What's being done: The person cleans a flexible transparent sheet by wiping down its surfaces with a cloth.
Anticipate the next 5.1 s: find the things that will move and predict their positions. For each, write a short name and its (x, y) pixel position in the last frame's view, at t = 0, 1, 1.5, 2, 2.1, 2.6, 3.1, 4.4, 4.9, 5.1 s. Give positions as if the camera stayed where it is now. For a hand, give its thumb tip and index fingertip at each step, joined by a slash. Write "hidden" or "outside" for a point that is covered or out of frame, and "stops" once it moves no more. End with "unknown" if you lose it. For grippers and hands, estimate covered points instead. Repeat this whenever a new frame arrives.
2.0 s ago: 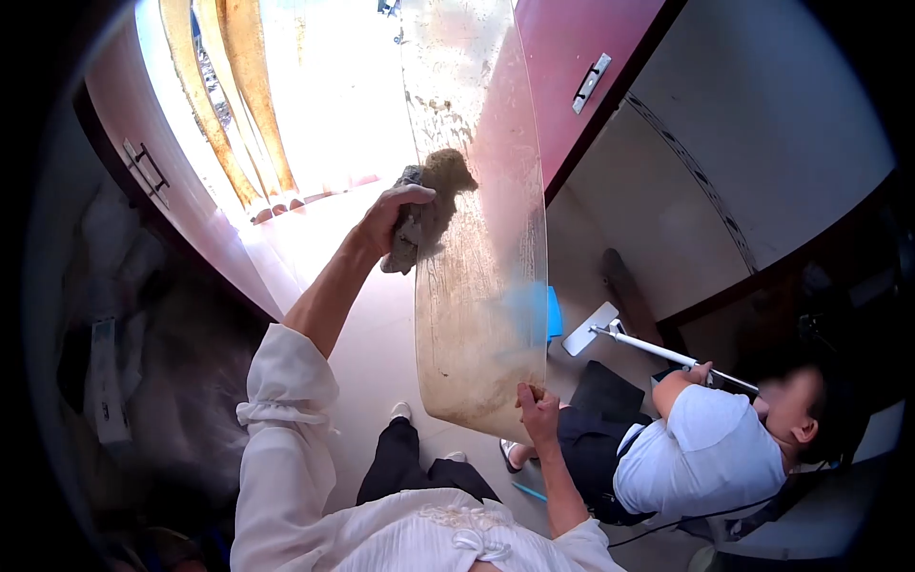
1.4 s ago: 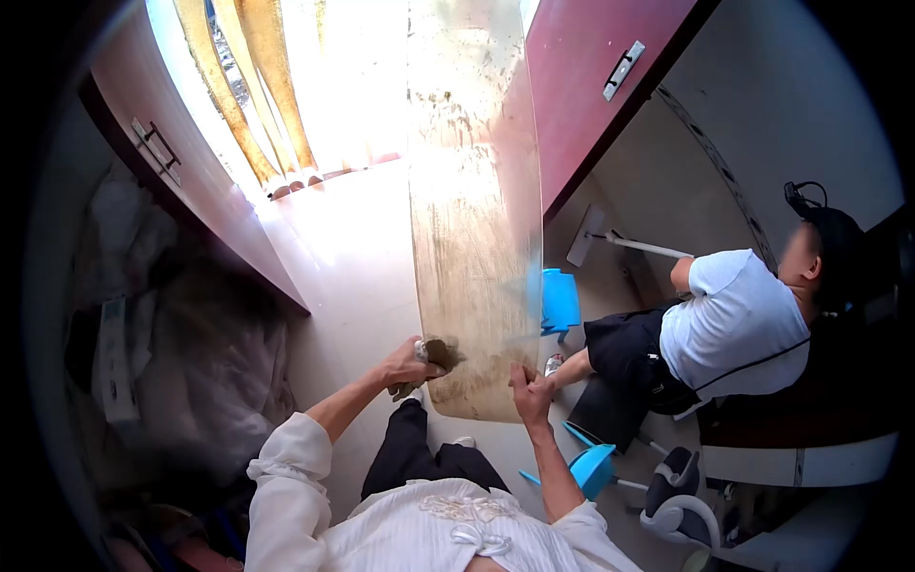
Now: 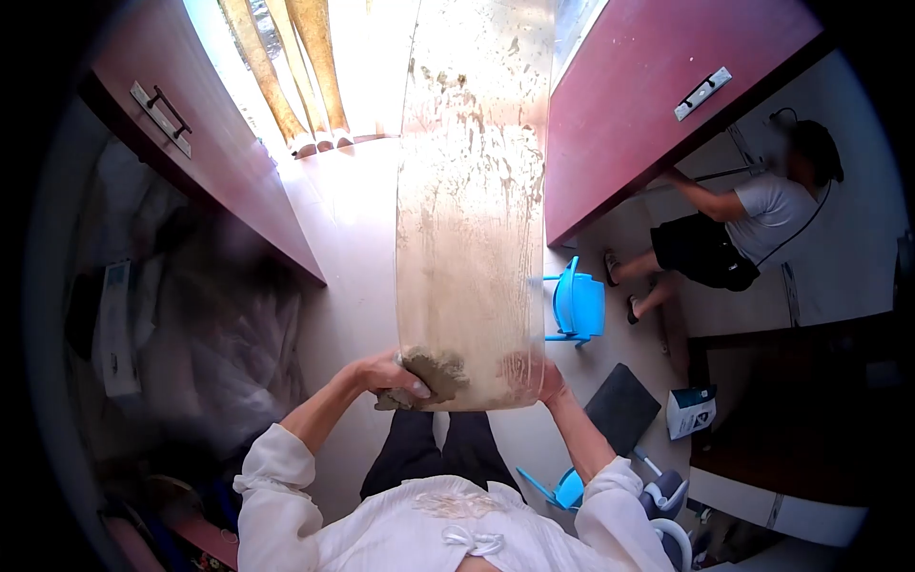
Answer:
transparent plastic strip: (472, 207) (535, 187) (567, 192) (556, 202) (564, 202) (580, 217) (595, 214) (578, 203) (569, 211) (562, 222)
gray-green cleaning cloth: (426, 380) (394, 300) (542, 318) (528, 310) (523, 240) (529, 302) (532, 329) (541, 339) (526, 366) (510, 277)
left hand: (423, 391)/(442, 367) (432, 321)/(413, 291) (557, 349)/(570, 320) (569, 327)/(579, 304) (558, 242)/(559, 226) (558, 331)/(573, 311) (555, 342)/(558, 325) (558, 336)/(574, 319) (543, 341)/(553, 337) (520, 229)/(537, 238)
right hand: (536, 336)/(500, 343) (554, 317)/(536, 293) (566, 330)/(557, 316) (565, 337)/(551, 330) (566, 336)/(553, 331) (578, 349)/(563, 342) (601, 353)/(584, 352) (593, 361)/(582, 374) (593, 371)/(590, 381) (575, 366)/(573, 378)

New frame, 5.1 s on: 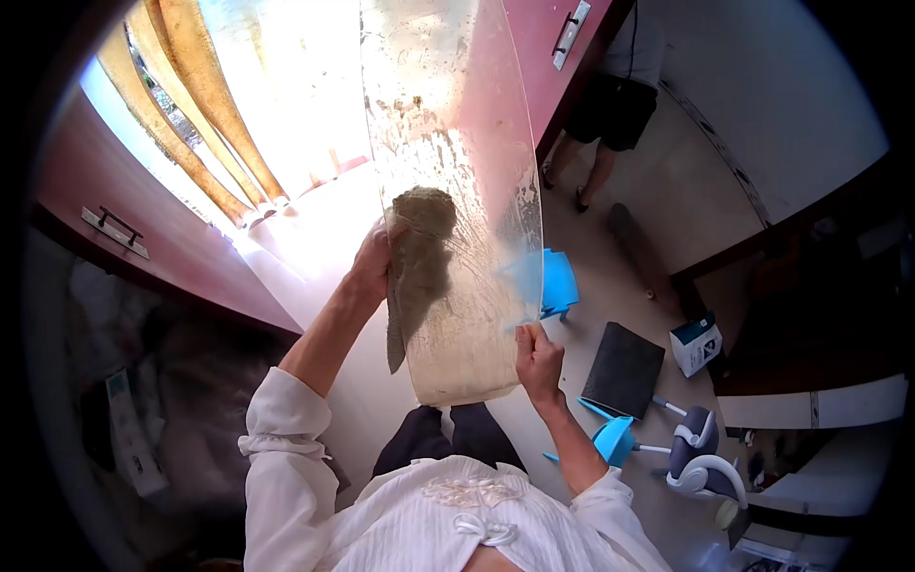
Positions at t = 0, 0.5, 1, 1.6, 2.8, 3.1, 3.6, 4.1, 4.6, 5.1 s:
transparent plastic strip: (459, 200) (436, 229) (430, 273) (412, 307) (530, 307) (572, 309) (572, 330) (561, 340) (547, 328) (542, 310)
gray-green cleaning cloth: (419, 262) (382, 313) (411, 431) (345, 411) (526, 384) (548, 354) (579, 406) (548, 347) (547, 392) (520, 309)
left hand: (411, 217)/(432, 220) (370, 273)/(393, 266) (417, 413)/(425, 403) (353, 408)/(347, 396) (558, 380)/(561, 372) (579, 352)/(569, 343) (604, 404)/(612, 395) (574, 337)/(580, 325) (583, 390)/(594, 376) (546, 288)/(540, 281)
right hand: (519, 325)/(523, 336) (489, 334)/(494, 342) (467, 365)/(472, 370) (466, 405)/(459, 413) (568, 416)/(554, 417) (593, 407)/(577, 408) (599, 411)/(588, 410) (586, 425)/(574, 424) (578, 419)/(566, 420) (575, 424)/(561, 426)

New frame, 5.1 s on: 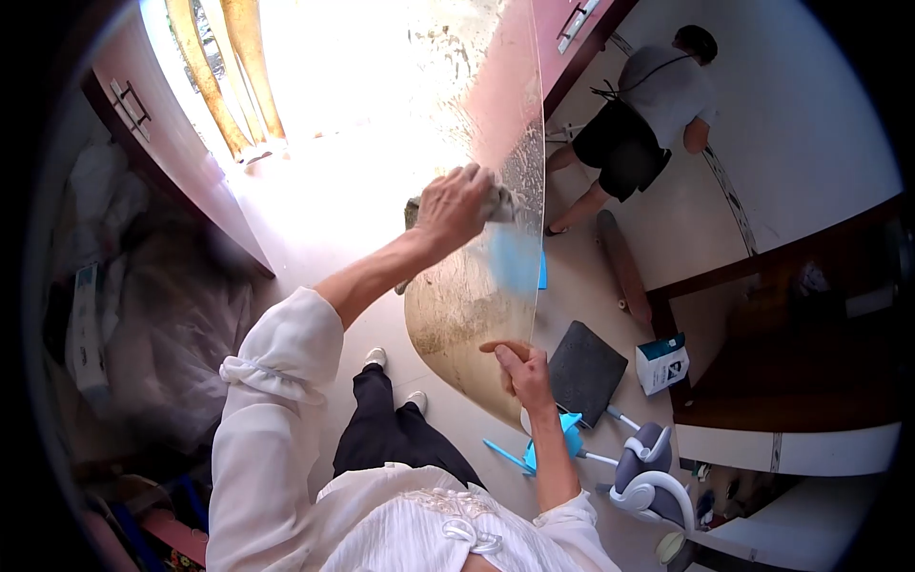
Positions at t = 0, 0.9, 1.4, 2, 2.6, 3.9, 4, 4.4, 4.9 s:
transparent plastic strip: (480, 214) (467, 166) (475, 147) (437, 160) (407, 143) (410, 127) (416, 123) (447, 133) (439, 123)
gray-green cleaning cloth: (459, 212) (436, 167) (458, 80) (402, 153) (363, 252) (346, 157) (369, 203) (389, 200) (380, 228)
left hand: (488, 195)/(483, 187) (443, 133)/(461, 143) (471, 54)/(487, 71) (372, 113)/(421, 120) (381, 230)/(392, 240) (393, 174)/(382, 121) (411, 245)/(421, 209) (410, 196)/(411, 182) (410, 220)/(411, 209)
right hand: (500, 349)/(485, 351) (511, 339)/(500, 347) (495, 335)/(487, 345) (471, 312)/(464, 320) (464, 292)/(455, 289) (416, 239)/(406, 217) (421, 241)/(414, 220) (428, 249)/(423, 219) (439, 243)/(430, 218)

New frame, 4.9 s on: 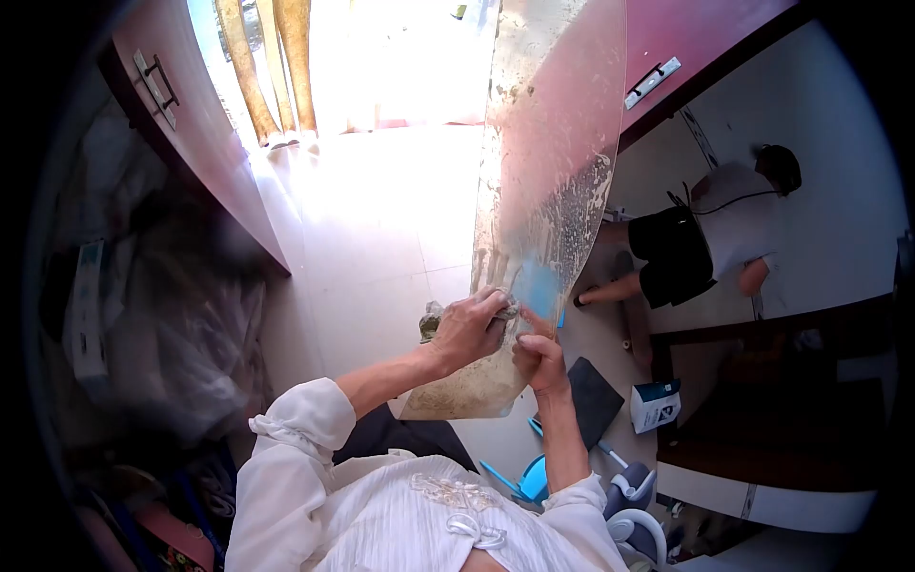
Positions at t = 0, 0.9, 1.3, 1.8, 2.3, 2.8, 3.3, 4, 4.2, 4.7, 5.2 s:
transparent plastic strip: (540, 207) (538, 236) (508, 233) (504, 244) (518, 256) (487, 222) (481, 199) (504, 224) (505, 229) (518, 230) (529, 226)
gray-green cleaning cloth: (469, 315) (486, 281) (449, 308) (429, 363) (439, 276) (408, 331) (409, 252) (406, 302) (373, 290) (460, 290) (440, 317)
left hand: (501, 313)/(505, 302) (504, 279)/(509, 271) (465, 302)/(467, 300) (449, 359)/(450, 354) (467, 239)/(466, 235) (432, 316)/(435, 311) (436, 235)/(434, 233) (425, 258)/(428, 274) (400, 232)/(406, 229) (501, 306)/(518, 272) (490, 322)/(520, 287)
right hand: (527, 340)/(515, 306) (526, 334)/(519, 336) (503, 331)/(500, 333) (506, 334)/(502, 333) (508, 358)/(496, 362) (481, 341)/(477, 342) (457, 341)/(449, 345) (484, 361)/(475, 360) (479, 367)/(473, 350) (485, 377)/(487, 328) (494, 373)/(493, 325)

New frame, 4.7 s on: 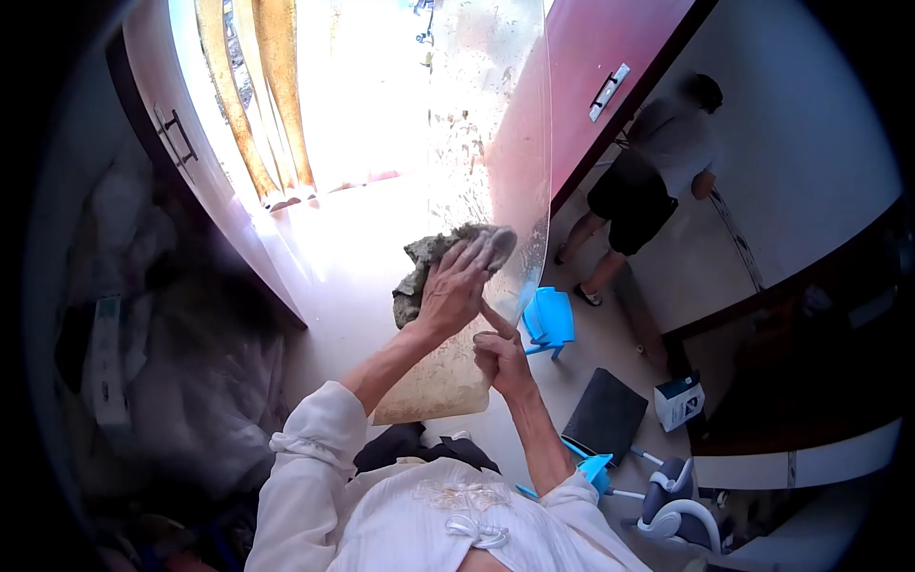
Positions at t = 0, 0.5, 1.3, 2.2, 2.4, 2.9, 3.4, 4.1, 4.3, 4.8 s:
transparent plastic strip: (485, 212) (495, 209) (494, 193) (489, 219) (490, 231) (499, 213) (488, 202) (458, 172) (465, 186) (477, 204)
gray-green cleaning cloth: (445, 266) (432, 293) (394, 191) (421, 317) (436, 347) (448, 247) (441, 315) (384, 288) (418, 269) (396, 266)
left hand: (482, 275)/(490, 243) (475, 292)/(494, 255) (438, 143)/(438, 159) (445, 281)/(447, 288) (448, 322)/(453, 326) (473, 229)/(478, 233) (467, 287)/(472, 286) (435, 275)/(433, 263) (433, 260)/(430, 257) (408, 238)/(405, 224)
right hand: (480, 342)/(476, 302) (488, 339)/(482, 300) (497, 346)/(481, 314) (508, 343)/(494, 318) (515, 353)/(500, 329) (523, 345)/(505, 330) (509, 324)/(497, 317) (461, 325)/(455, 284) (456, 332)/(448, 290) (485, 330)/(470, 298)

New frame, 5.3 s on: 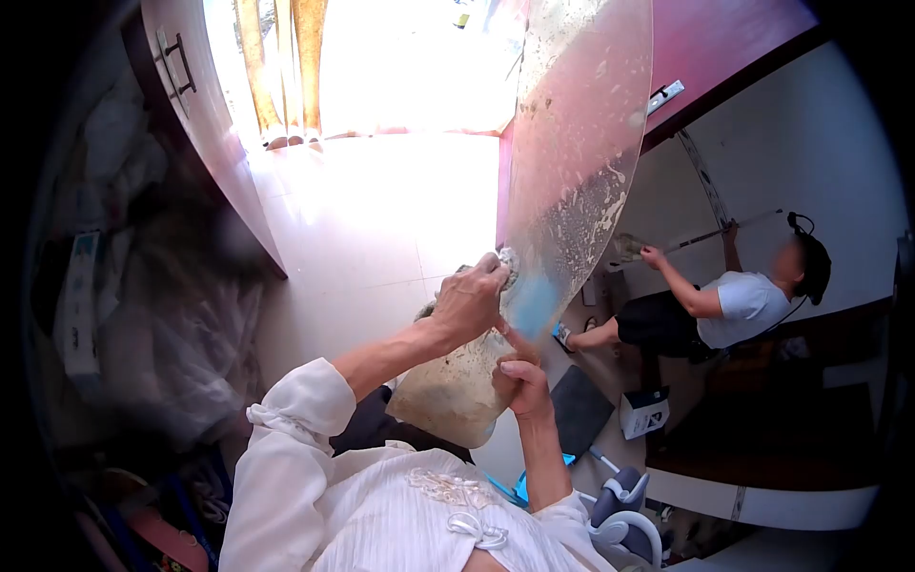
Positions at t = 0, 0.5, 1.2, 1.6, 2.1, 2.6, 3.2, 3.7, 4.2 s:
transparent plastic strip: (558, 222) (538, 229) (526, 226) (523, 223) (522, 204) (518, 228) (513, 222) (525, 210) (522, 229)
gray-green cleaning cloth: (470, 286) (462, 256) (429, 308) (460, 284) (450, 233) (427, 290) (448, 303) (469, 234) (422, 307)
left hand: (492, 295)/(500, 276) (468, 213)/(495, 218) (474, 281)/(466, 295) (479, 269)/(477, 271) (476, 212)/(479, 194) (476, 244)/(465, 260) (467, 304)/(465, 299) (486, 228)/(488, 227) (466, 276)/(460, 282)
right hand: (507, 368)/(493, 322) (535, 350)/(514, 338) (509, 344)/(496, 343) (512, 341)/(503, 341) (503, 321)/(492, 321) stops

